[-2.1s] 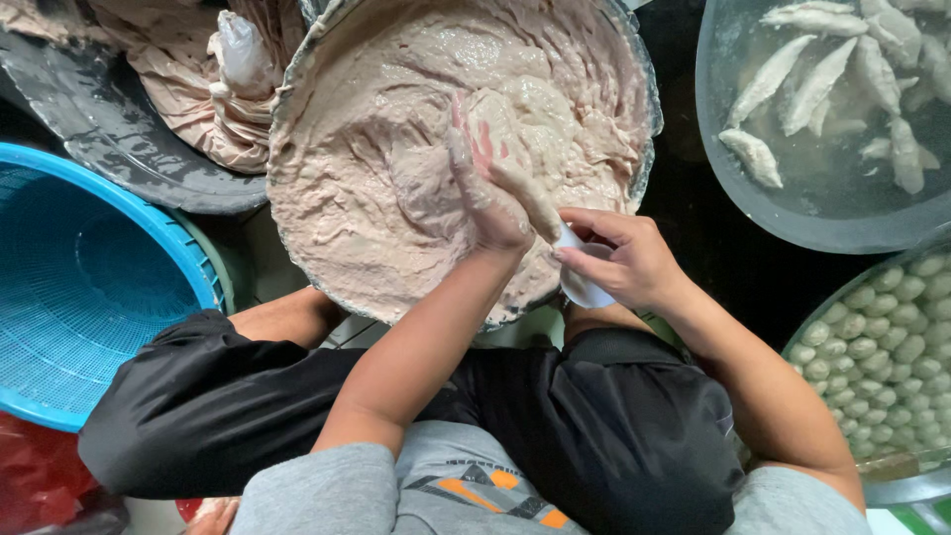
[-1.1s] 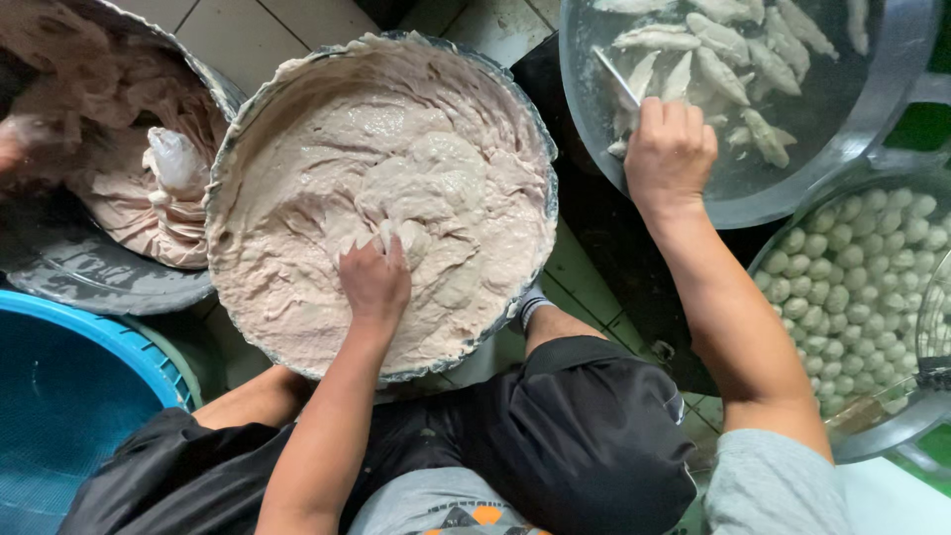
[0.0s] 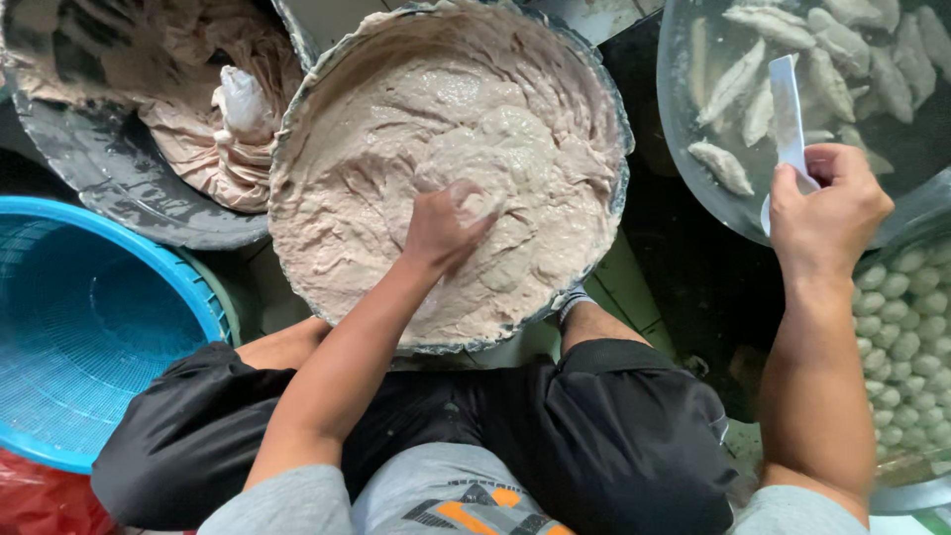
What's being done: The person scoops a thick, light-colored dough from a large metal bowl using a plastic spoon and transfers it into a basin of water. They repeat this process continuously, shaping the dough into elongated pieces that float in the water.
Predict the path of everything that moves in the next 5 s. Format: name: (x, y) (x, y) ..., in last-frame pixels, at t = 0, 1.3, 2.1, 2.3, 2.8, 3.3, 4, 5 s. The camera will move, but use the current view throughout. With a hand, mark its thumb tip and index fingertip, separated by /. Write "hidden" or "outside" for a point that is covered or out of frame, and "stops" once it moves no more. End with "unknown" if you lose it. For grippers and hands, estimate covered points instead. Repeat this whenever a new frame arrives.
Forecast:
white plastic spoon: (789, 137) (527, 231) (724, 61) (734, 54) (721, 119) (670, 157) (528, 198) (529, 210)
elongated dough piece: hidden (495, 209) (713, 70) (718, 55) hidden hidden hidden hidden
left hand: (499, 213)/(483, 199) (437, 182)/(448, 141) (480, 191)/(472, 177) (483, 188)/(472, 180) (510, 213)/(495, 199) (449, 147)/(428, 137) (447, 188)/(469, 142) (442, 189)/(461, 138)
right hand: (793, 179)/(804, 164) (531, 251)/(529, 221) (740, 106)/(747, 102) (756, 101)/(759, 102) (722, 149)/(737, 136) (672, 181)/(684, 164) (547, 227)/(550, 203) (555, 239)/(550, 213)

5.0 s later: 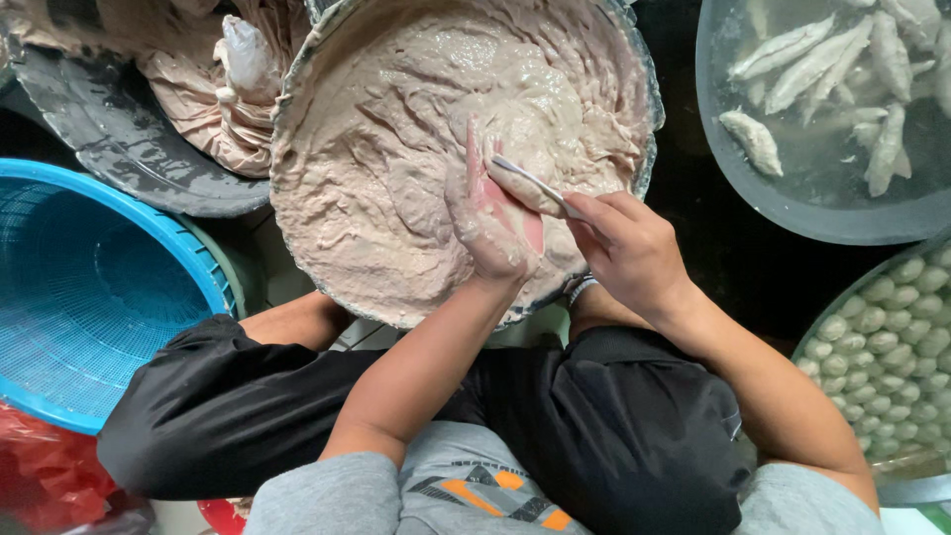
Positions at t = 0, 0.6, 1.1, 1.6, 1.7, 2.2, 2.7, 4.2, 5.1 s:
white plastic spoon: (547, 193) (579, 256) (762, 57) (763, 37) (765, 31) (802, 54) (545, 201) (761, 86) (529, 200)
elongated dough piece: (523, 187) (528, 210) (747, 57) (749, 38) (747, 32) (735, 37) hidden hidden hidden
elongated dough piece: hidden hidden hidden hidden hidden hidden (517, 204) (748, 89) hidden
left hand: (454, 169)/(475, 114) (451, 153)/(453, 105) (481, 148)/(481, 117) (498, 166)/(487, 162) (504, 168)/(495, 162) (537, 181)/(524, 169) (468, 162)/(486, 116) (496, 174)/(486, 177) (472, 174)/(481, 127)
right hand: (573, 224)/(569, 197) (577, 261)/(569, 224) (770, 108)/(780, 89) (794, 87)/(792, 91) (797, 91)/(796, 90) (805, 94)/(819, 80) (566, 221)/(570, 194) (786, 132)/(792, 114) (554, 230)/(552, 199)

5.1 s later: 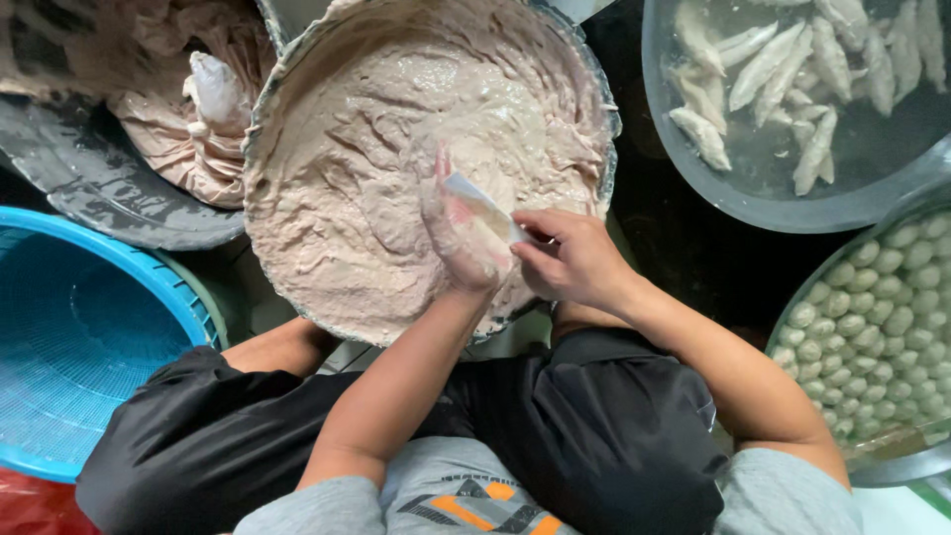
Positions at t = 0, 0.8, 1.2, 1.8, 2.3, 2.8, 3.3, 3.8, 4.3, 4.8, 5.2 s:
white plastic spoon: (496, 217) (552, 271) (734, 194) (784, 137) (708, 187) (506, 208) (516, 231) (571, 261) (754, 105) (782, 110) (650, 169)
elongated dough piece: (478, 220) (508, 221) (708, 133) hidden hidden hidden hidden hidden hidden hidden hidden
elongated dough piece: hidden hidden hidden hidden hidden (474, 216) (484, 209) (529, 220) (745, 112) (755, 104) hidden
left hand: (439, 195)/(447, 148) (435, 171)/(431, 118) (464, 196)/(433, 167) (464, 129)/(452, 139) (518, 233)/(507, 214) (421, 200)/(441, 141) (427, 188)/(443, 139) (411, 176)/(411, 123) (482, 182)/(468, 175) (511, 196)/(494, 188) (497, 156)/(497, 175)
right hand: (522, 244)/(519, 215) (546, 272)/(539, 234) (725, 193)/(736, 158) (812, 192)/(810, 175) (703, 207)/(711, 174) (525, 238)/(527, 215) (523, 248)/(521, 222) (566, 266)/(561, 234) (783, 143)/(781, 132) (806, 153)/(812, 143) (657, 193)/(659, 156)

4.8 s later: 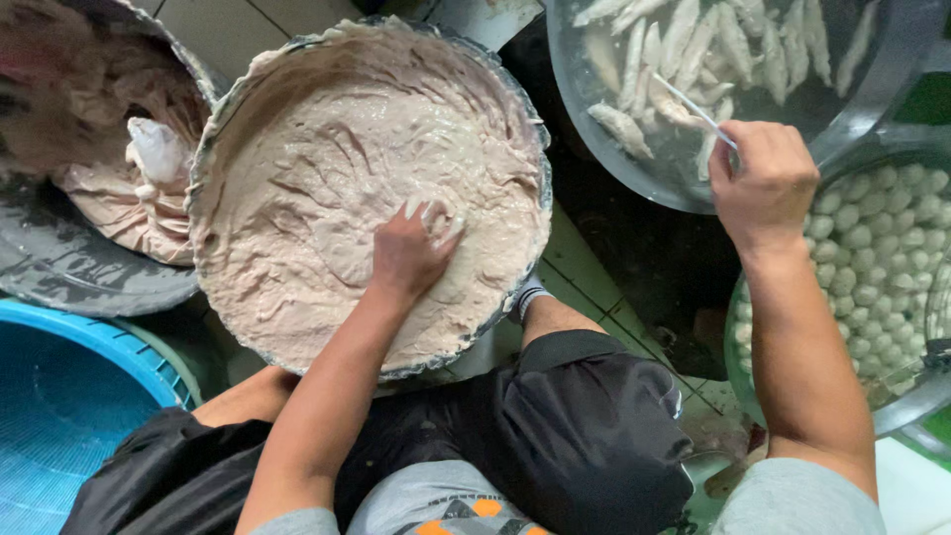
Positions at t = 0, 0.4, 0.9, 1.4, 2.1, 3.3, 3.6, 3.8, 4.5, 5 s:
white plastic spoon: (698, 111) (584, 183) (466, 204) (473, 252) (666, 97) (454, 223) (465, 185) (453, 194) (497, 267) (670, 128)
elongated dough piece: hidden hidden (424, 212) (435, 226) (648, 103) hidden hidden hidden hidden hidden
elongated dough piece: hidden hidden hidden hidden hidden (432, 217) (432, 204) (439, 204) (455, 236) (642, 76)
left hand: (460, 225)/(443, 220) (442, 188)/(448, 205) (381, 236)/(385, 172) (370, 203)/(383, 164) (453, 213)/(415, 178) (390, 203)/(392, 154) (381, 231)/(384, 158) (382, 225)/(394, 159) (350, 192)/(355, 144) (431, 211)/(386, 174)
right hand: (728, 148)/(730, 139) (594, 205)/(591, 170) (494, 232)/(491, 210) (480, 267)/(467, 237) (687, 129)/(686, 106) (479, 236)/(469, 209) (492, 215)/(488, 188) (491, 229)/(475, 201) (496, 274)/(482, 236) (670, 135)/(676, 101)

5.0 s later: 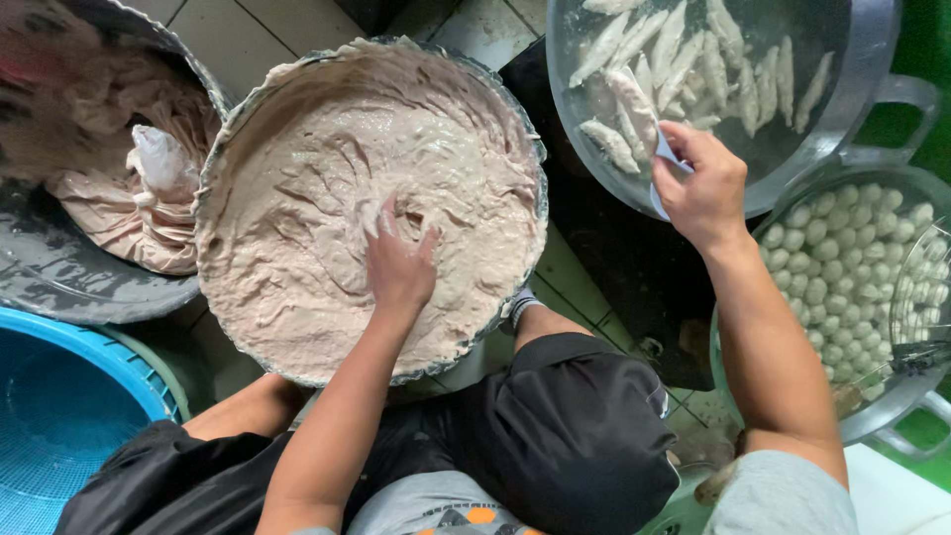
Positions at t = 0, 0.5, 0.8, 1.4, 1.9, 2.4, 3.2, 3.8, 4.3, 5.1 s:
white plastic spoon: (660, 152) (631, 115) (651, 106) (710, 148) (724, 129) (483, 233) (486, 248) (686, 140) (657, 98) (479, 190)
elongated dough piece: hidden hidden hidden hidden hidden (446, 226) (446, 228) (664, 103) (642, 102) hidden
left hand: (432, 227)/(388, 191) (447, 234)/(402, 192) (449, 238)/(412, 201) (482, 203)/(472, 192) (495, 228)/(487, 214) (402, 218)/(410, 174) (375, 205)/(389, 161) (452, 222)/(425, 197) (475, 228)/(460, 218) (413, 233)/(419, 172)
right hand: (660, 158)/(666, 127) (663, 148)/(660, 133) (685, 150)/(684, 135) (709, 166)/(724, 146) (732, 164)/(740, 156) (503, 247)/(505, 226) (492, 271)/(480, 237) (683, 152)/(692, 125) (699, 137)/(696, 129) (508, 224)/(504, 196)

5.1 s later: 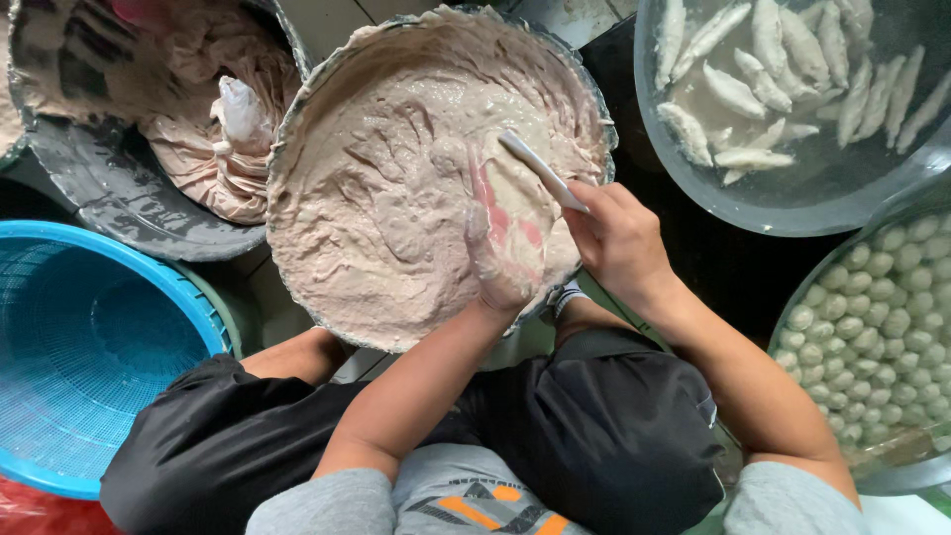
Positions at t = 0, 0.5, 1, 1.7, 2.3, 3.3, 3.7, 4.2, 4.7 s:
white plastic spoon: (545, 175) (564, 266) (741, 102) (577, 198) (550, 212) (533, 208) (566, 267) (722, 98) (735, 87)
elongated dough piece: (517, 193) (524, 214) (720, 109) hidden hidden hidden hidden hidden hidden
elongated dough piece: hidden hidden hidden (509, 187) (524, 192) (520, 210) (527, 227) (702, 97) (715, 95)
left hand: (475, 210)/(485, 151) (449, 163)/(459, 123) (533, 145)/(517, 130) (477, 165)/(504, 145) (475, 206)/(489, 143) (456, 199)/(475, 142) (447, 171)/(464, 128) (441, 175)/(442, 136) (502, 204)/(471, 178)
right hand: (569, 214)/(570, 185) (561, 267)/(557, 227) (763, 142)/(765, 127) (595, 224)/(600, 204) (558, 237)/(559, 208) (562, 247)/(560, 221) (564, 274)/(554, 242) (732, 138)/(739, 115) (767, 133)/(770, 125)

